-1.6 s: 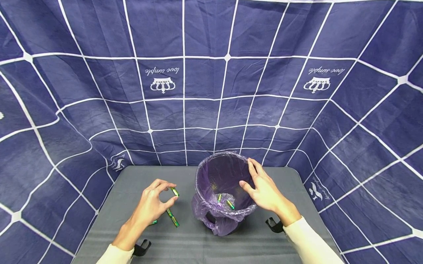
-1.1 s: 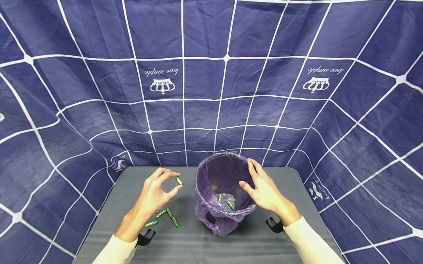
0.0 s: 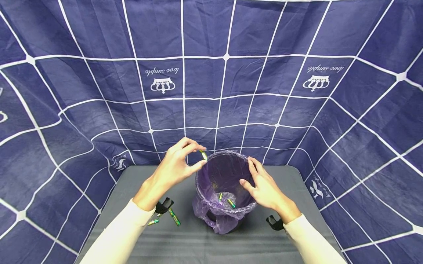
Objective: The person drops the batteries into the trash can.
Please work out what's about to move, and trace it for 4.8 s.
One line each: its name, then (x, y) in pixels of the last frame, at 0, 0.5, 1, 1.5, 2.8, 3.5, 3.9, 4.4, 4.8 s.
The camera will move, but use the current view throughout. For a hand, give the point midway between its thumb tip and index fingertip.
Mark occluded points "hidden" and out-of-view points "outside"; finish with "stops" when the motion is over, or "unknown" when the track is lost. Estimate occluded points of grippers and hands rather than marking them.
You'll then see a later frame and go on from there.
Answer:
green and gold battery: (204, 155) (218, 150) (230, 148) (229, 187) hidden hidden hidden hidden hidden
left hand: (202, 158) (217, 152) (230, 152) (234, 149) (190, 163) (171, 192) (172, 210) (173, 222) (174, 224)

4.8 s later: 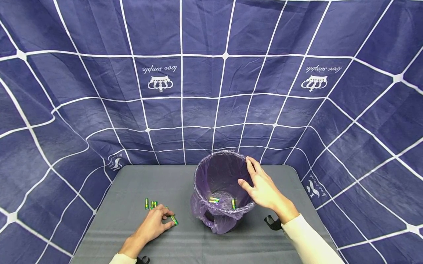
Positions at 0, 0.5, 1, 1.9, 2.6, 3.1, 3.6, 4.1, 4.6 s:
green and gold battery: (174, 220) (175, 220) (176, 222) (176, 221) (177, 215) (178, 206) (178, 196) (182, 181) (186, 170)
left hand: (171, 224) (174, 226) (175, 227) (174, 227) (175, 220) (177, 210) (177, 199) (178, 184) (182, 172)

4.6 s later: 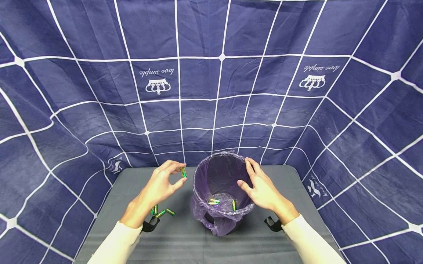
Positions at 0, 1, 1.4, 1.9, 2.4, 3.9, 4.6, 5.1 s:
green and gold battery: (184, 172) (202, 156) (211, 152) (221, 151) hidden hidden hidden hidden
left hand: (181, 174) (201, 158) (211, 154) (221, 153) (224, 153) (182, 176) (174, 204) (169, 214)

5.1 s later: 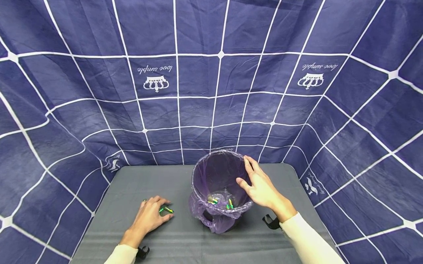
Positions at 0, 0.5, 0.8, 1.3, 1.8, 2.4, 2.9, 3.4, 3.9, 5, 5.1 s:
green and gold battery: (169, 210) (168, 210) (169, 212) (170, 210) (170, 203) (173, 193) (175, 182) (178, 166) (191, 153) (223, 148) (224, 148)
left hand: (168, 213) (167, 216) (167, 217) (167, 215) (168, 207) (170, 197) (173, 185) (175, 169) (190, 155) (223, 150) (224, 151)

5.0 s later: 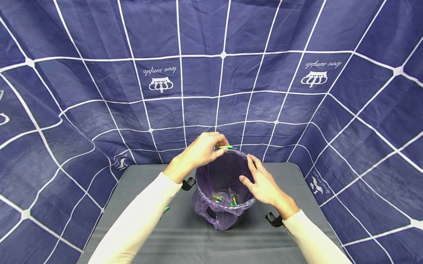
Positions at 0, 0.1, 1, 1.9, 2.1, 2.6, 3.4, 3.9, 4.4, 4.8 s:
green and gold battery: (225, 147) (227, 147) (231, 195) stops
left hand: (225, 149) (226, 149) (225, 149) (202, 156) (195, 159) (181, 172) (164, 196) (158, 210) (154, 220) (154, 223)

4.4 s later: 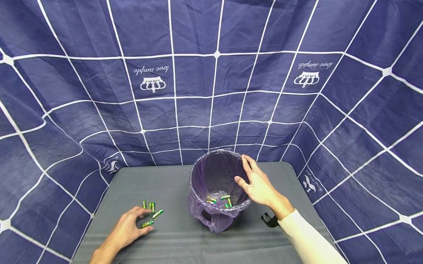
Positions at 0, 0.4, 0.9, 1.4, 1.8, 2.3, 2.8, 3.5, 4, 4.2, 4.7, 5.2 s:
green and gold battery: (147, 224) (147, 224) (148, 224) (150, 225) (150, 225) (152, 222) (157, 213) (160, 204) (165, 196) (166, 192) (170, 182) (177, 170)
left hand: (147, 224) (147, 227) (146, 231) (146, 231) (146, 231) (147, 228) (151, 219) (156, 207) (159, 199) (161, 195) (165, 184) (172, 171)

